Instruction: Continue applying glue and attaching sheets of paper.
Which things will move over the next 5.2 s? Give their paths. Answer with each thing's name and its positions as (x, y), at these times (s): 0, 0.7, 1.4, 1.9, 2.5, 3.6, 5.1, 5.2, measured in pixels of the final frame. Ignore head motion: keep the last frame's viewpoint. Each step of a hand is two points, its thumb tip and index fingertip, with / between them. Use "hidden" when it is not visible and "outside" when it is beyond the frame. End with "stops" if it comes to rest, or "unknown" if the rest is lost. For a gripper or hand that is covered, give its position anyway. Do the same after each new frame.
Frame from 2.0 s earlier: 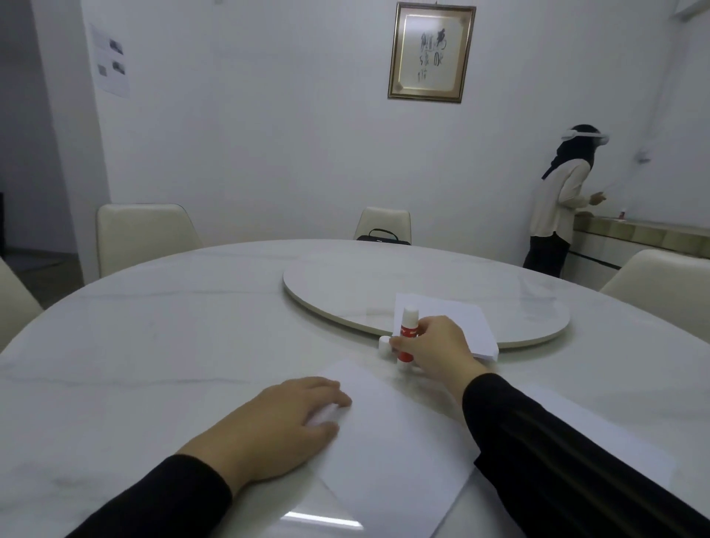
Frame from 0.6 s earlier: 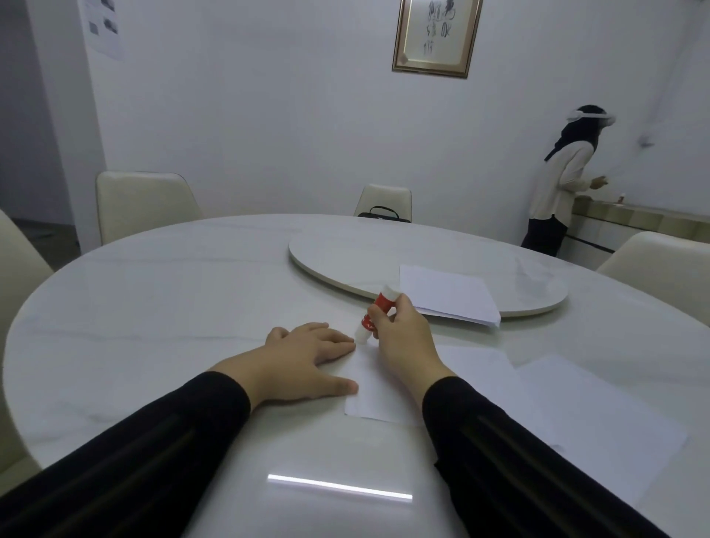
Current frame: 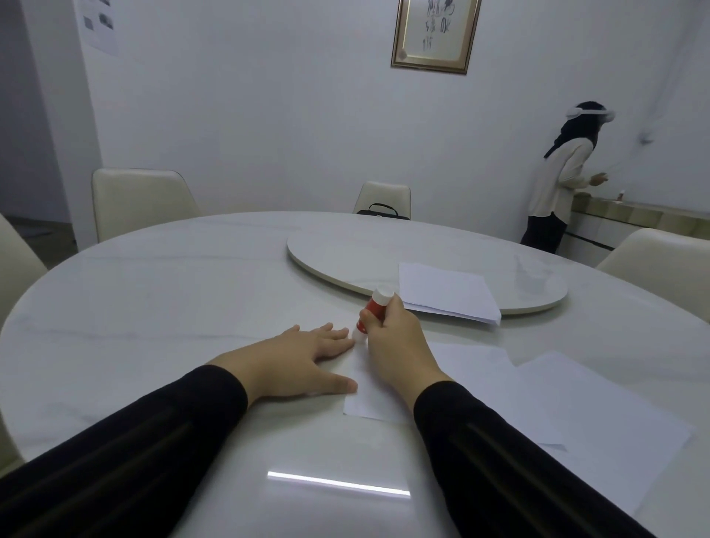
red and white glue stick: (373, 314) (372, 323) (380, 318) (373, 342) (447, 306) (501, 324) (528, 340) (530, 346)
left hand: (357, 382)/(360, 332) (357, 386)/(357, 326) (347, 353)/(362, 337) (344, 351)/(364, 336) (367, 375)/(366, 335) (365, 376)/(367, 334) (506, 392)/(499, 354) (506, 393)/(499, 355)
right hand: (366, 307)/(366, 309) (367, 317)/(370, 324) (378, 312)/(376, 316) (363, 345)/(373, 355) (444, 292)/(435, 303) (490, 319)/(498, 327) (523, 338)/(520, 344) (528, 346)/(526, 353)

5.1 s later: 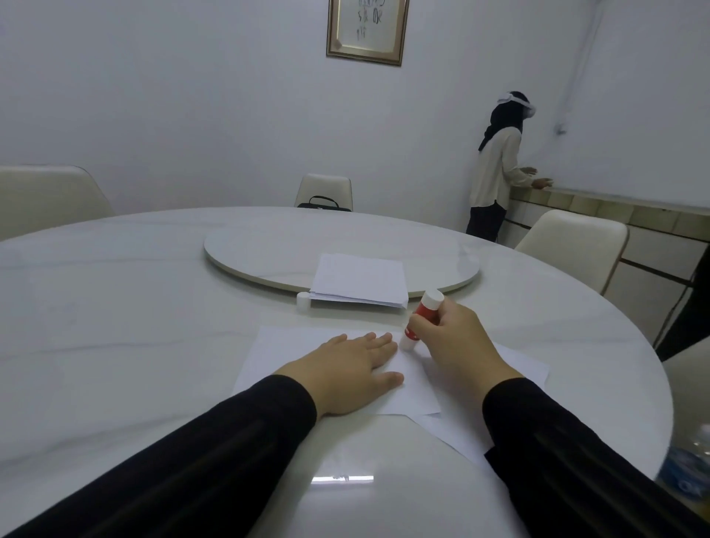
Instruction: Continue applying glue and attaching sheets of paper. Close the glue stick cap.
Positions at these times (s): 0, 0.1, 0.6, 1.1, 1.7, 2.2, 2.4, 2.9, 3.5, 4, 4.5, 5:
red and white glue stick: (420, 319) (422, 325) (431, 372) (466, 346) (336, 308) (332, 329) (335, 362) (366, 471) (326, 253) (315, 285) stops
white paper sheet: (333, 369) (333, 369) (333, 369) (268, 418) (280, 425) (275, 428) (275, 428) (275, 428) (279, 414) (281, 401) (299, 405) (322, 405)
white paper sheet: (477, 399) (477, 399) (477, 399) (477, 399) (477, 399) (477, 399) (477, 399) (477, 399) (477, 399) (477, 399) (453, 387) (505, 311)
left hand: (400, 371)/(400, 335) (400, 372)/(400, 336) (399, 374)/(398, 338) (321, 345)/(319, 327) (324, 372)/(323, 334) (312, 366)/(320, 333) (312, 367)/(320, 334) (311, 366)/(319, 333) (303, 359)/(314, 348) (299, 382)/(315, 351) (304, 369)/(297, 352) (330, 375)/(295, 357)
right hand: (415, 318)/(415, 324) (418, 325)/(420, 332) (420, 368)/(423, 375) (460, 333)/(458, 351) (331, 302)/(334, 310) (330, 328)/(343, 338) (333, 360)/(346, 372) (381, 491)/(358, 460) (326, 255)/(330, 259) (308, 299)/(318, 292) (463, 371)/(490, 349) (537, 320)/(539, 311)

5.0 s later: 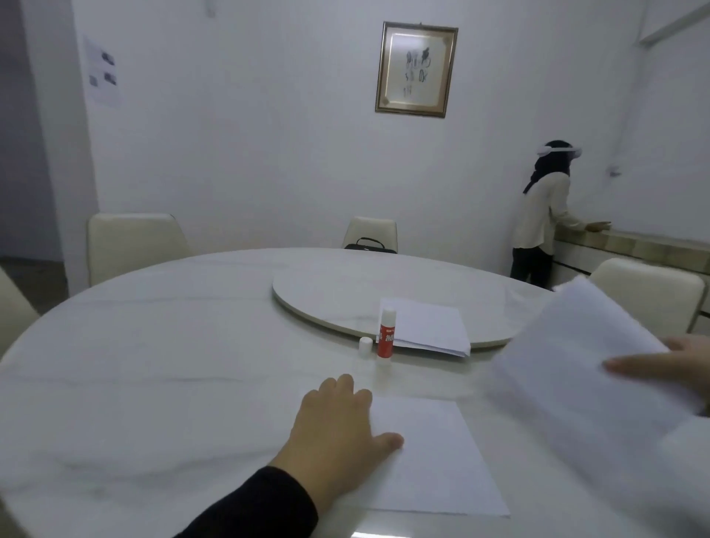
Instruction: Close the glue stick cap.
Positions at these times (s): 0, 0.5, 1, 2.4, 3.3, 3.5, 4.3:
white paper sheet: (405, 455) (365, 475) (365, 475) hidden hidden hidden hidden
white paper sheet: (588, 383) (400, 354) (365, 412) (379, 450) (380, 456) (378, 457) (388, 451)
left hand: (402, 424)/(366, 403) (354, 364)/(359, 352) (299, 409)/(287, 396) (303, 436)/(288, 429) (301, 445)/(289, 427) (302, 438)/(294, 381) (380, 452)/(358, 387)
right hand: (613, 386)/(612, 376) (458, 369)/(453, 359) (445, 444)/(457, 449) (464, 474)/(477, 474) (465, 484)/(476, 455) (458, 470)/(461, 428) (379, 458)/(393, 391)

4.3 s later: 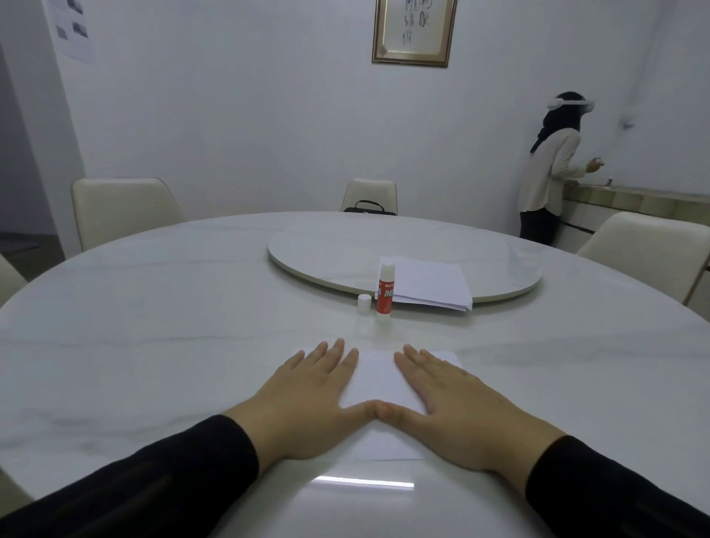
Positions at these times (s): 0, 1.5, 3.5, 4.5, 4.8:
stack of white paper: (425, 283) (425, 283) (517, 255) (395, 373) (394, 374)
left hand: (380, 402)/(357, 342) (348, 392)/(333, 338) (359, 349)/(350, 316) (314, 370)/(310, 342) (317, 382)/(313, 337)
right hand: (379, 406)/(393, 344) (395, 401)/(414, 346) (550, 248)/(561, 248) (452, 357)/(473, 363) (455, 359)/(472, 359)

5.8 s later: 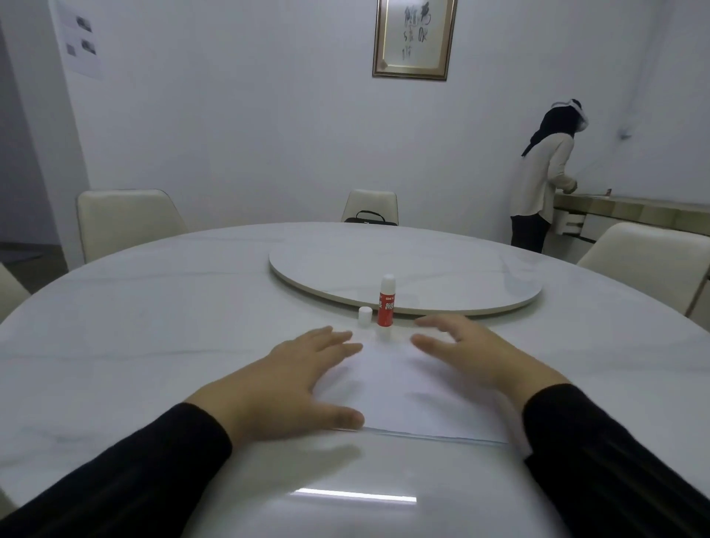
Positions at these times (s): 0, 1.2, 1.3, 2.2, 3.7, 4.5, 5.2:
red and white glue stick: (386, 305) (386, 305) (388, 301) (387, 265) (390, 277) (378, 271) (352, 269)
left hand: (365, 422)/(370, 338) (366, 309)/(363, 300) (361, 309)/(360, 299) (381, 260)/(397, 265) (385, 262)/(399, 266) (376, 259)/(392, 264) (343, 258)/(359, 262)
right hand: (410, 337)/(410, 319) (381, 312)/(399, 301) (373, 316)/(384, 305) (401, 287)/(370, 303) (376, 314)/(384, 300) (388, 290)/(372, 293) (363, 316)/(350, 306)

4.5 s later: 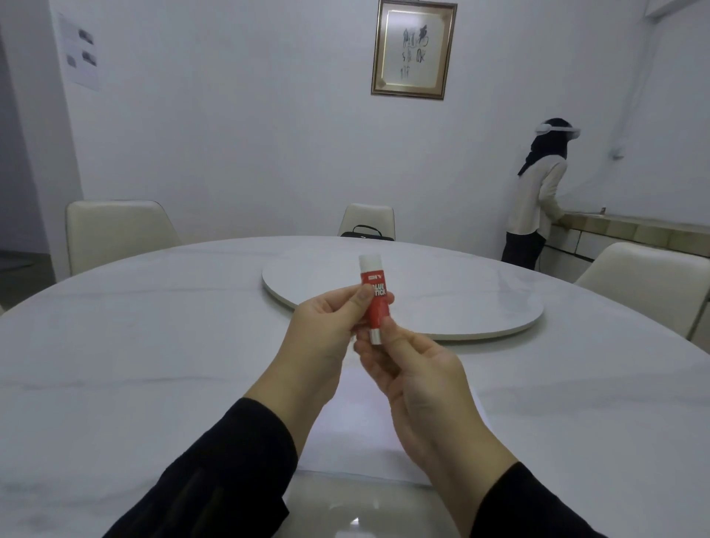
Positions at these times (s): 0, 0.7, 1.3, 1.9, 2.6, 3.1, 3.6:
red and white glue stick: (375, 300) (347, 294) (365, 308) (381, 323) (369, 317) (374, 325) (385, 332)
small white glue stick cap: hidden hidden (402, 281) (388, 276) (368, 276) (374, 289) (390, 307)
left hand: (372, 285)/(390, 291) (337, 281)/(355, 285) (357, 293)/(375, 295) (373, 307)/(392, 310) (360, 300)/(381, 309) (366, 312)/(384, 314) (342, 384)/(339, 367)
right hand: (386, 320)/(367, 321) (358, 340)/(344, 329) (401, 272)/(408, 265) (390, 270)/(385, 256) (356, 374)/(360, 257) (370, 313)/(372, 293) (383, 323)/(388, 317)

